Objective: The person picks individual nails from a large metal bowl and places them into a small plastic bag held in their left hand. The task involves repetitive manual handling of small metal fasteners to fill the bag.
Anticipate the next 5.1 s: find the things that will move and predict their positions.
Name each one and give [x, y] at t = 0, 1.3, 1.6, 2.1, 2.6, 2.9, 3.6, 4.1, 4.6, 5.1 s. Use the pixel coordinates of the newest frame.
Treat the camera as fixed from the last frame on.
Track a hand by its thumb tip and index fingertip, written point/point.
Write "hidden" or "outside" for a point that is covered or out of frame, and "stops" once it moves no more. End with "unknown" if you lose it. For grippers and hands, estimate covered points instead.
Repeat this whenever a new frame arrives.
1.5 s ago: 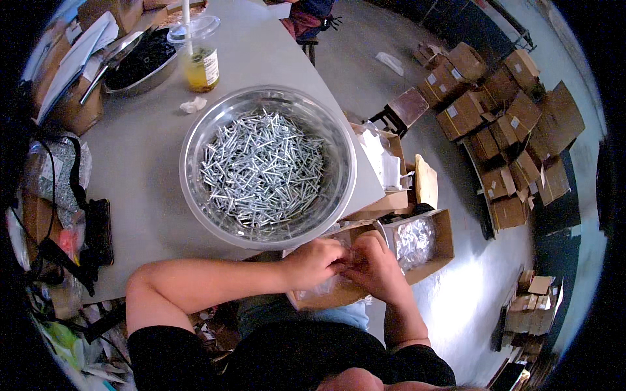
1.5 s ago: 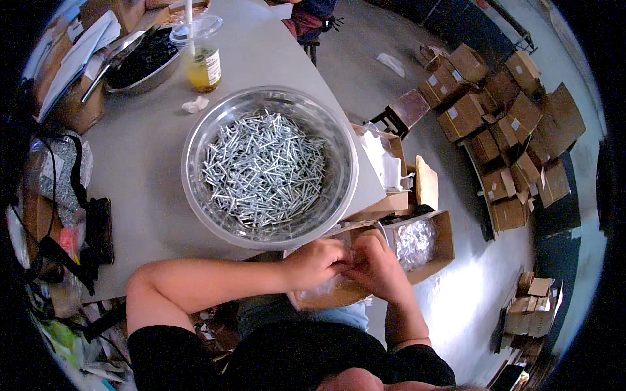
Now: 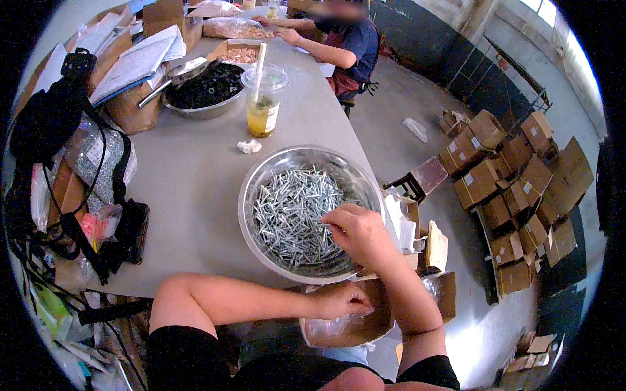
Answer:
small clear plastic bag: [356, 309] [349, 312] [354, 307] [362, 299] [356, 302] [415, 313] [430, 298] hidden hidden hidden
few silver nails: [326, 224] [354, 308] hidden hidden hidden hidden hidden hidden hidden hidden
left hand: [368, 313]/[366, 309] [360, 328]/[364, 310] [367, 329]/[367, 315] [369, 302]/[369, 292] [362, 304]/[360, 301] [366, 301]/[366, 295] [363, 301]/[364, 294] [363, 298]/[365, 290] [358, 307]/[358, 302] [359, 312]/[365, 307]
right hand: [336, 227]/[330, 220] [359, 312]/[359, 305] [363, 319]/[363, 308] [377, 305]/[381, 299] [371, 307]/[371, 301] [420, 313]/[421, 313] [436, 295]/[440, 294] [352, 301]/[351, 294] [374, 299]/[380, 286] [323, 244]/[318, 229]

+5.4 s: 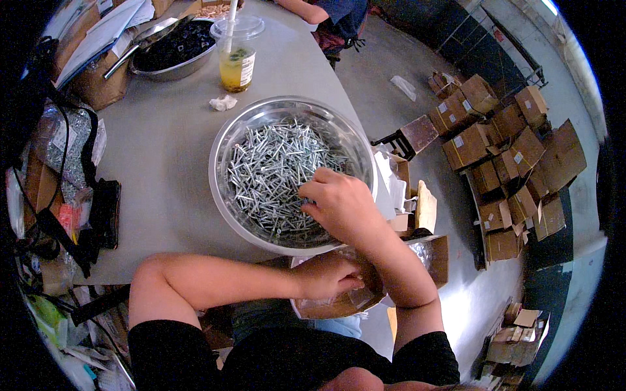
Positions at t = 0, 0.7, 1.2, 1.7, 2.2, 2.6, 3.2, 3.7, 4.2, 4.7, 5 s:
small clear plastic bag: [354, 283] [354, 274] [354, 280] [345, 281] [345, 277] [345, 275] [344, 271] [402, 262] hidden hidden hidden
few silver nails: hidden [341, 204] [370, 276] [347, 280] hidden hidden hidden hidden hidden hidden hidden
left hand: [358, 284]/[362, 276] [362, 279]/[358, 274] [360, 298]/[357, 283] [362, 302]/[356, 283] [364, 300]/[367, 280] [360, 273]/[366, 276] [354, 273]/[351, 270] [357, 270]/[357, 260] [351, 276]/[353, 264] [352, 280]/[352, 277] [358, 281]/[353, 277]
right hand: [308, 207]/[309, 198] [351, 210]/[348, 202] [376, 277]/[382, 269] [354, 288]/[356, 277] [349, 288]/[354, 280] [347, 284]/[354, 276] [361, 276]/[363, 271] [394, 266]/[399, 261] [349, 277]/[354, 271] [367, 236]/[372, 227] [316, 192]/[311, 180]

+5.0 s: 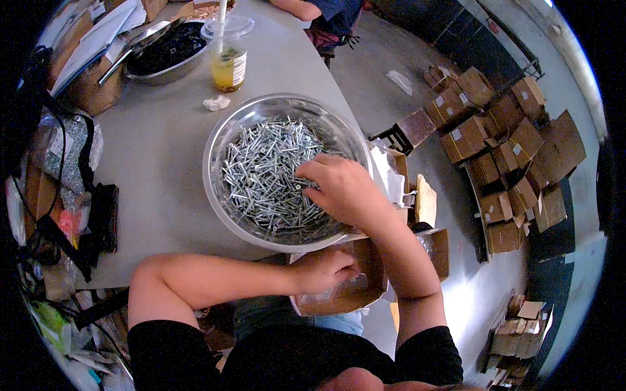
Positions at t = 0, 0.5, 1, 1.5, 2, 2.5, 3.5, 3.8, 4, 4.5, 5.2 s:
small clear plastic bag: [350, 278] [353, 274] [353, 273] [358, 275] [348, 273] [374, 267] [414, 257] hidden hidden hidden hidden
few silver nails: hidden [300, 177] [307, 178] [315, 179] [364, 271] hidden hidden hidden hidden hidden hidden
left hand: [357, 277]/[352, 273] [362, 275]/[363, 269] [364, 277]/[358, 272] [364, 284]/[354, 278] [362, 292]/[363, 274] [360, 302]/[355, 278] [357, 262]/[357, 255] [354, 258]/[356, 251] [352, 260]/[354, 251] [353, 268]/[353, 266] [358, 274]/[363, 270]
right hand: [311, 188]/[306, 176] [308, 177]/[306, 171] [299, 171]/[298, 167] [319, 186]/[322, 180] [360, 277]/[360, 267] [347, 290]/[350, 277] [413, 256]/[416, 252] [345, 266]/[347, 256] [339, 266]/[339, 258] [372, 260]/[373, 253] [282, 214]/[279, 205]

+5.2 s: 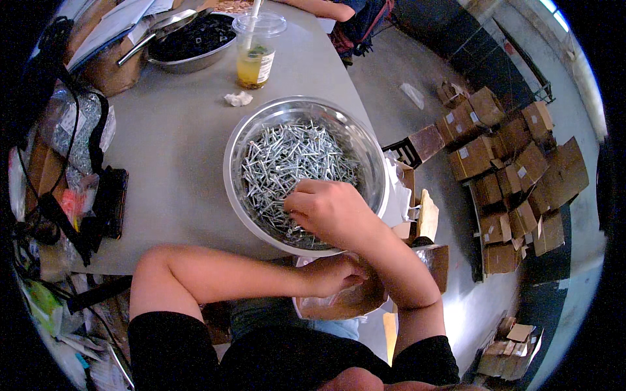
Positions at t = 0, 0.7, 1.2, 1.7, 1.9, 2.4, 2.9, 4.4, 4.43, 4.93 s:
small clear plastic bag: [356, 282] [355, 290] [356, 286] [349, 283] [347, 282] [362, 274] [415, 272] hidden hidden hidden
few silver nails: hidden hidden [340, 215] [354, 281] [351, 280] hidden hidden hidden hidden hidden
left hand: [363, 282]/[367, 278] [364, 287]/[365, 281] [362, 294]/[355, 285] [357, 300]/[353, 282] [359, 303]/[356, 282] [364, 274]/[364, 267] [365, 267]/[363, 261] [347, 275]/[344, 270] [347, 275]/[346, 269] [353, 287]/[356, 282]
right hand: [297, 217]/[295, 208] [295, 212]/[287, 204] [348, 217]/[349, 212] [364, 286]/[365, 279] [358, 290]/[361, 279] [371, 277]/[378, 272] [412, 270]/[416, 268] [367, 243]/[370, 234] [358, 237]/[360, 228] [297, 222]/[287, 206]

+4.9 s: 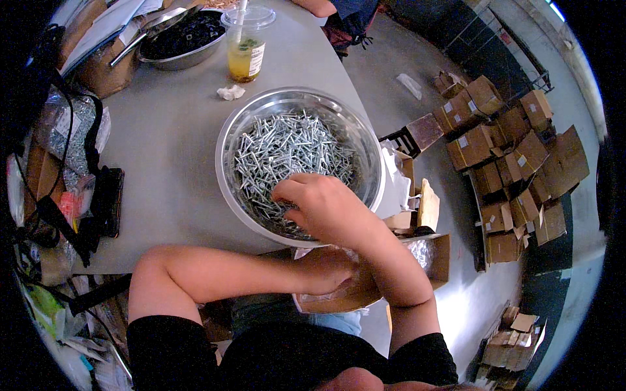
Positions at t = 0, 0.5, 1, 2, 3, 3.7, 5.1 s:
small clear plastic bag: [351, 259] [354, 278] [356, 277] [352, 270] [353, 267] [368, 270] hidden
few silver nails: hidden [295, 190] hidden hidden [353, 267] [368, 270] hidden
left hand: [353, 278]/[356, 273] [358, 284]/[355, 278] [359, 288]/[356, 276] [362, 284]/[356, 269] [370, 286]/[361, 267] [361, 266]/[357, 262] [363, 275]/[359, 271]
right hand: [293, 213]/[282, 197] [304, 195]/[293, 188] [303, 202]/[306, 201] [303, 213]/[307, 210] [360, 274]/[365, 267] [386, 266]/[388, 262] [312, 214]/[307, 197]

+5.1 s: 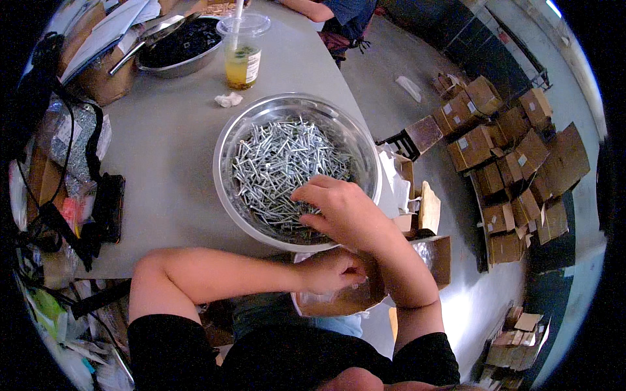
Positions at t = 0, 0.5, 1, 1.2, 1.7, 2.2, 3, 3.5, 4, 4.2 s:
small clear plastic bag: [356, 281] [359, 274] [361, 268] [356, 278] [348, 276] [353, 271] [406, 277] hidden hidden hidden
few silver nails: hidden [311, 209] [379, 262] [369, 276] [352, 275] hidden hidden hidden hidden hidden
left hand: [362, 280]/[359, 275] [367, 276]/[364, 274] [364, 280]/[362, 274] [361, 289]/[351, 281] [357, 298]/[357, 279] [370, 285]/[368, 264] [359, 267]/[354, 263] [359, 265]/[356, 261] [353, 271]/[356, 261] [352, 273]/[355, 267]
right hand: [309, 220]/[304, 203] [322, 211]/[320, 203] [384, 268]/[390, 263] [376, 277]/[380, 272] [357, 283]/[361, 271] [363, 280]/[369, 273] [402, 269]/[414, 272] [354, 266]/[358, 262] [356, 274]/[363, 266] [362, 270]/[372, 259]

